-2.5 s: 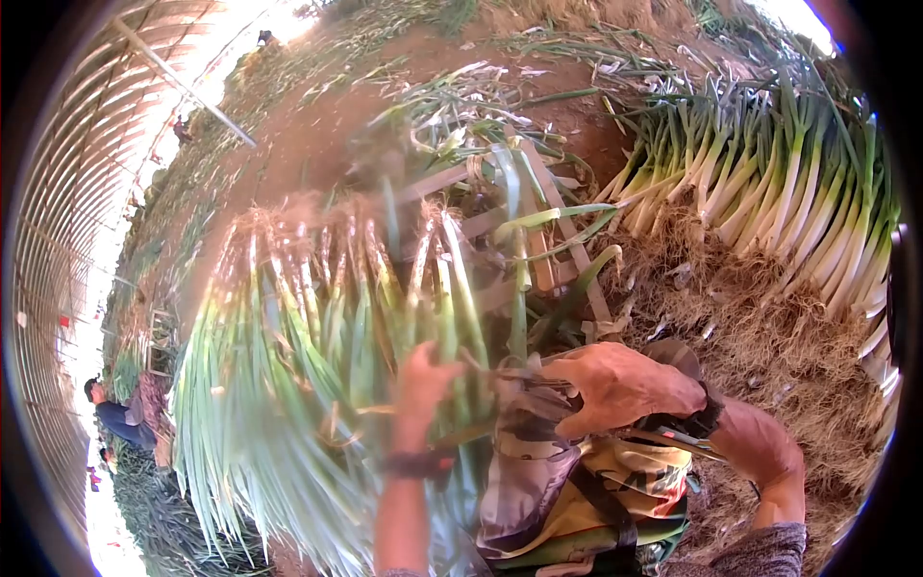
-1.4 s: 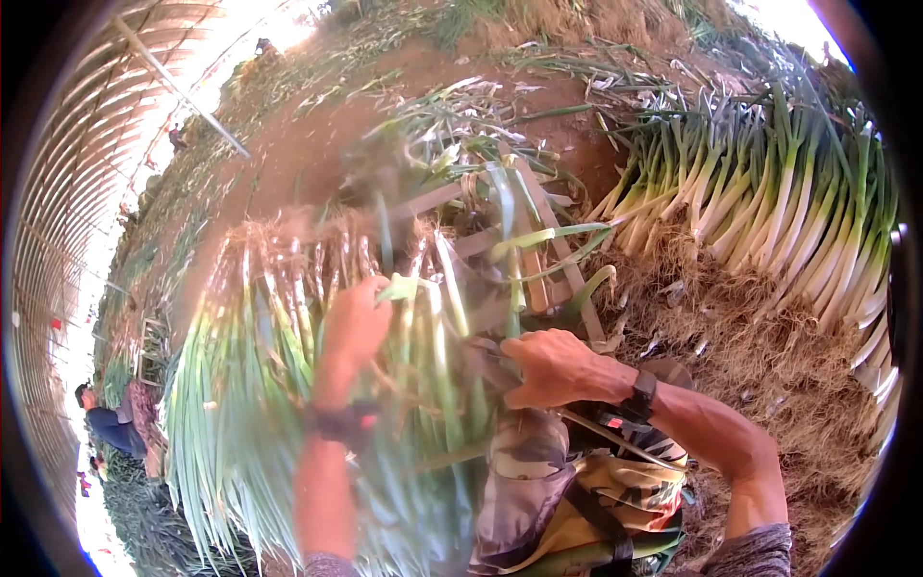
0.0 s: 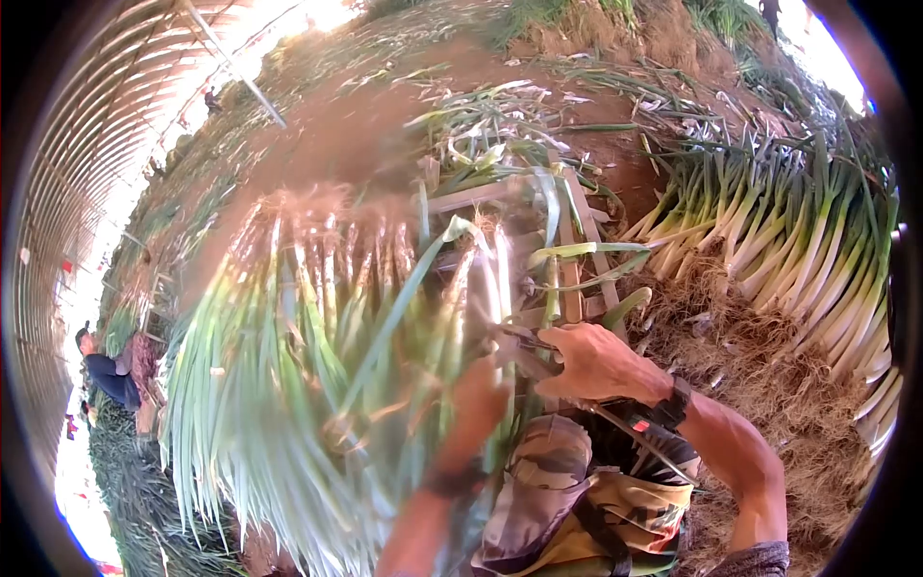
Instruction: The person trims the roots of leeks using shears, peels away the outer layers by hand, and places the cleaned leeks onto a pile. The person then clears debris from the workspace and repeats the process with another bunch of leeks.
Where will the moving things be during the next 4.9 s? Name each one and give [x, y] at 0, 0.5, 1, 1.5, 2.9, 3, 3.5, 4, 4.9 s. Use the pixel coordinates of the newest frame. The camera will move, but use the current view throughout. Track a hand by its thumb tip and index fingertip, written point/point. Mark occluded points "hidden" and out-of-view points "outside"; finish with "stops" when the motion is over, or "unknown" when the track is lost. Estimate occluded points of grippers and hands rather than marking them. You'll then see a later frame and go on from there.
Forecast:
shears: [522, 351] [513, 410] [510, 408] [498, 403] [493, 321] [494, 317] [507, 358] [506, 339] [519, 358]
bunch of leeks: [476, 361] [467, 391] [468, 389] [469, 377] stops
left hand: [499, 378]/[484, 358] [426, 433]/[421, 427] [451, 426]/[440, 416] [462, 392]/[438, 377] [484, 388]/[462, 385] [484, 386]/[462, 385] [477, 387]/[457, 375] [485, 385]/[452, 363] [477, 395]/[460, 374]
right hand: [547, 390]/[551, 350] [543, 454]/[547, 414] [539, 450]/[548, 416] [522, 441]/[532, 414] [510, 346]/[520, 340] [512, 343]/[523, 338] [525, 393]/[534, 369] [522, 376]/[528, 349] [535, 398]/[546, 366]

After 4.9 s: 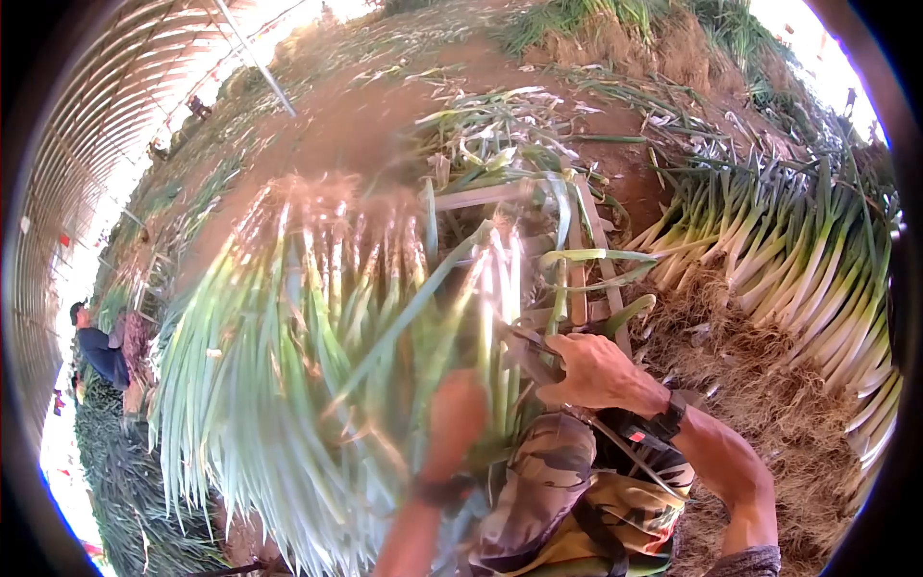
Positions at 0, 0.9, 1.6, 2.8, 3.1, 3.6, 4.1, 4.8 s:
shears: [531, 353] [494, 405] [497, 392] [501, 330] [505, 305] [534, 363] [556, 369] [555, 423]
left hand: [483, 390]/[466, 368] [423, 371]/[415, 360] [437, 359]/[422, 369] [446, 354]/[437, 339] [446, 355]/[445, 348] [455, 346]/[436, 324] [468, 362]/[450, 344] [464, 365]/[448, 348]
right hand: [545, 394]/[556, 363] [523, 448]/[529, 413] [519, 438]/[525, 397] [518, 356]/[529, 342] [517, 332]/[529, 322] [543, 387]/[552, 362] [571, 415]/[574, 368] [566, 460]/[560, 420]

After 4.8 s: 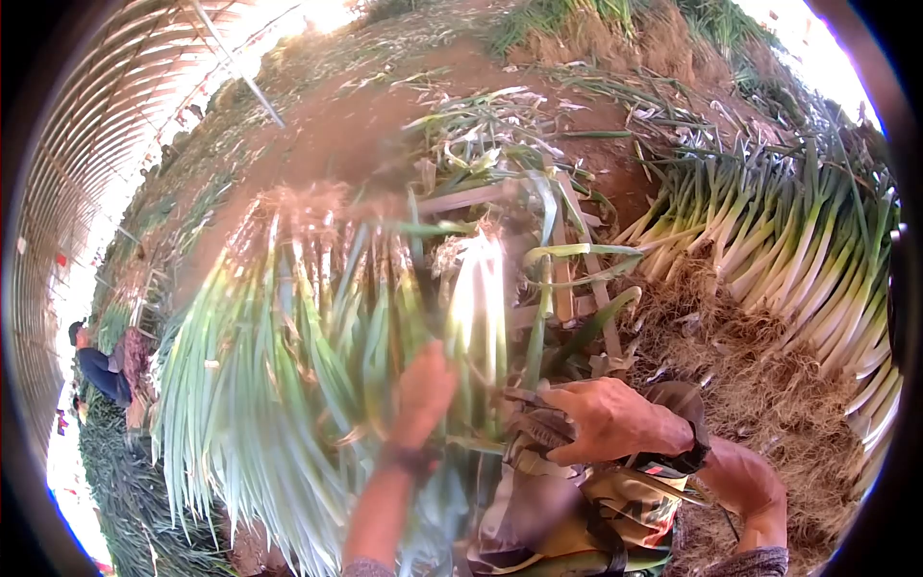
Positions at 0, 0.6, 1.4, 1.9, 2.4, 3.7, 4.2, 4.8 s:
shears: [537, 417] [537, 399] [529, 351] [543, 349] hidden hidden hidden hidden
bunch of leeks: [470, 375] [471, 373] [465, 372] [472, 361] [476, 333] [464, 350] [457, 365] [424, 441]
peeled leek skins: hidden hidden hidden hidden hidden [523, 244] [501, 259] [506, 281]
left hand: [452, 365]/[435, 349] [457, 372]/[447, 362] [375, 323]/[359, 300] [472, 352]/[449, 339] [465, 354]/[459, 340] [454, 369]/[444, 354] [460, 399]/[427, 378] [438, 483]/[406, 450]
right hand: [549, 454]/[542, 414] [558, 447]/[557, 385] [543, 393]/[554, 353] [554, 387]/[577, 358] [488, 336]/[503, 330] [461, 326]/[468, 347] [480, 328]/[514, 259] [508, 238]/[508, 238]

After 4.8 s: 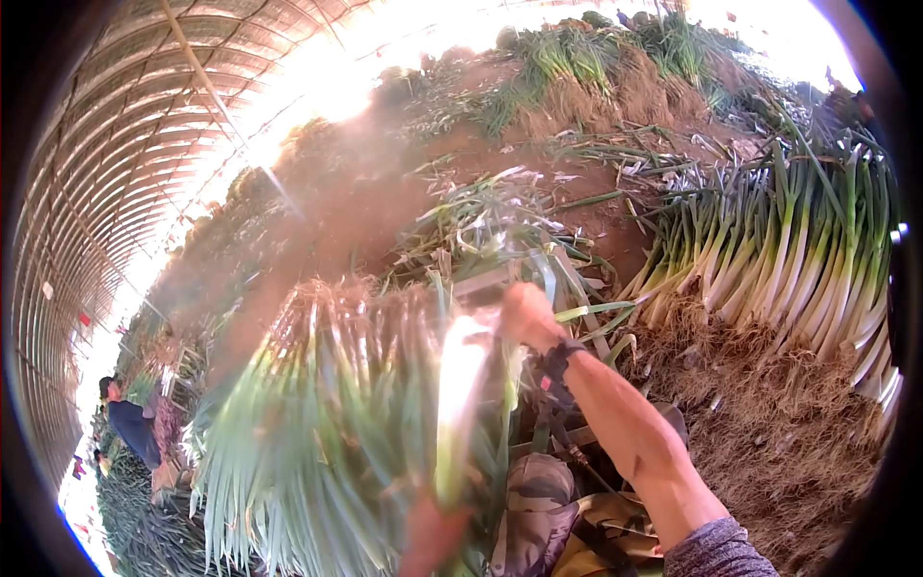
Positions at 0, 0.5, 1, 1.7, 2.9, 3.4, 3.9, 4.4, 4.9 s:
bunch of leeks: [451, 469] [404, 487] [446, 490] [390, 493] [323, 464] [226, 506] [232, 496] [233, 497] [248, 486]
peeled leek skins: [513, 346] [526, 367] [532, 387] [538, 409] hidden hidden hidden hidden hidden
left hand: [466, 510]/[439, 485] [422, 513]/[419, 496] [450, 514]/[455, 494] [404, 519]/[409, 507] [330, 472]/[343, 452] [220, 507]/[217, 465] [223, 491]/[230, 457] [247, 493]/[260, 467] [254, 474]/[269, 453]
right hand: [509, 311]/[509, 311] [509, 326]/[493, 336] [464, 335]/[453, 320] [526, 377]/[529, 374] [421, 514]/[390, 481] [491, 443]/[493, 443] [425, 535]/[421, 516] [467, 407]/[476, 409] [464, 449]/[451, 424]

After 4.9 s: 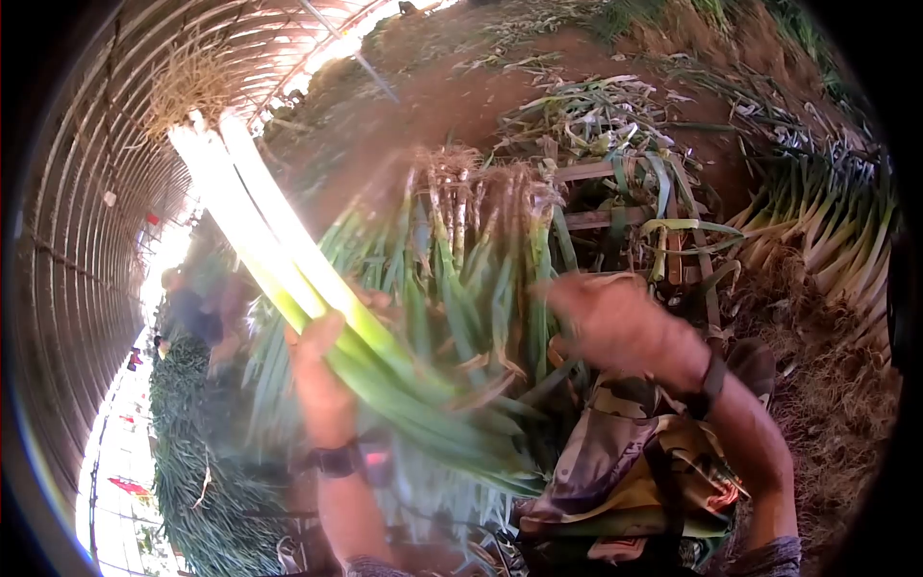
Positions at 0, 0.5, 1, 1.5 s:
bunch of leeks: [329, 317] [323, 317] [371, 306] [319, 297]
left hand: [332, 316]/[355, 295] [322, 311]/[343, 297] [380, 308]/[401, 285] [320, 285]/[332, 269]
right hand: [576, 324]/[569, 293] [581, 458]/[583, 453] [439, 369]/[452, 362] [593, 346]/[583, 342]

